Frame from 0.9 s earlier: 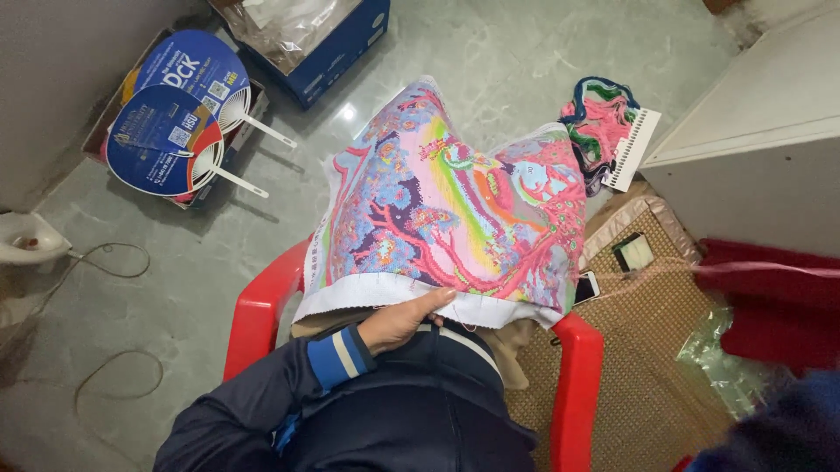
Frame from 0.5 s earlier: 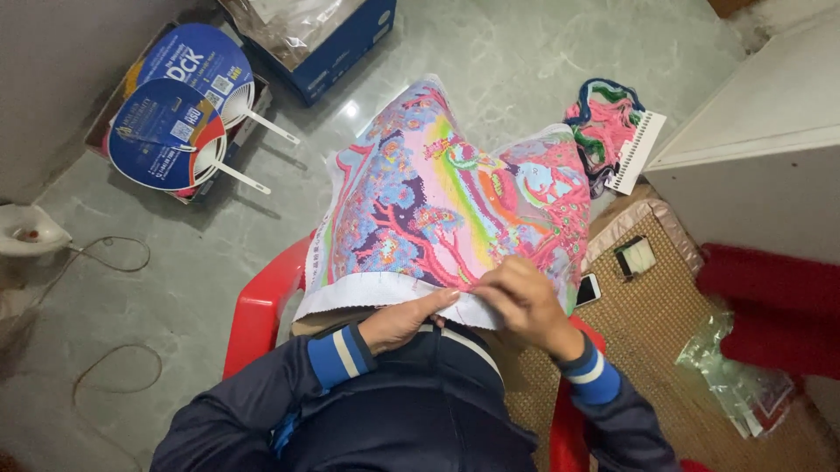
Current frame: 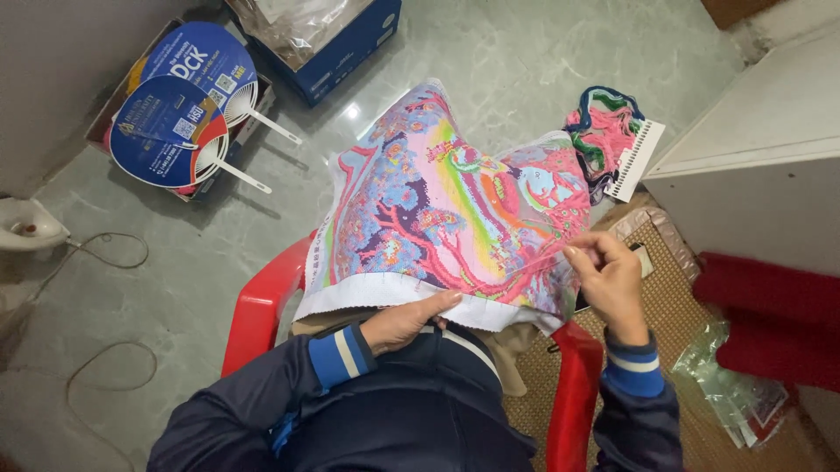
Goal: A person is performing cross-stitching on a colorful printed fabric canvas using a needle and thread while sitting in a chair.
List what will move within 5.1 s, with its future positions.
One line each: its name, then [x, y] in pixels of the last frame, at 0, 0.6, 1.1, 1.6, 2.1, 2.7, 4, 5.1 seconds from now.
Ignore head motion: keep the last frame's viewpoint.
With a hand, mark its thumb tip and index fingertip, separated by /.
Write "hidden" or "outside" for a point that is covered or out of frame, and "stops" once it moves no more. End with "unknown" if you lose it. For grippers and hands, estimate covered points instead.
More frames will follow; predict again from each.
needle with pink thread: [562, 248] [474, 296] [471, 295] [469, 294] [469, 292] [469, 293] [468, 294] [472, 300]
right hand: [565, 249]/[579, 235] [482, 306]/[473, 299] [481, 305]/[473, 298] [484, 306]/[474, 301] [477, 301]/[471, 300] [476, 300]/[469, 299] [477, 299]/[470, 299] [480, 300]/[476, 301]

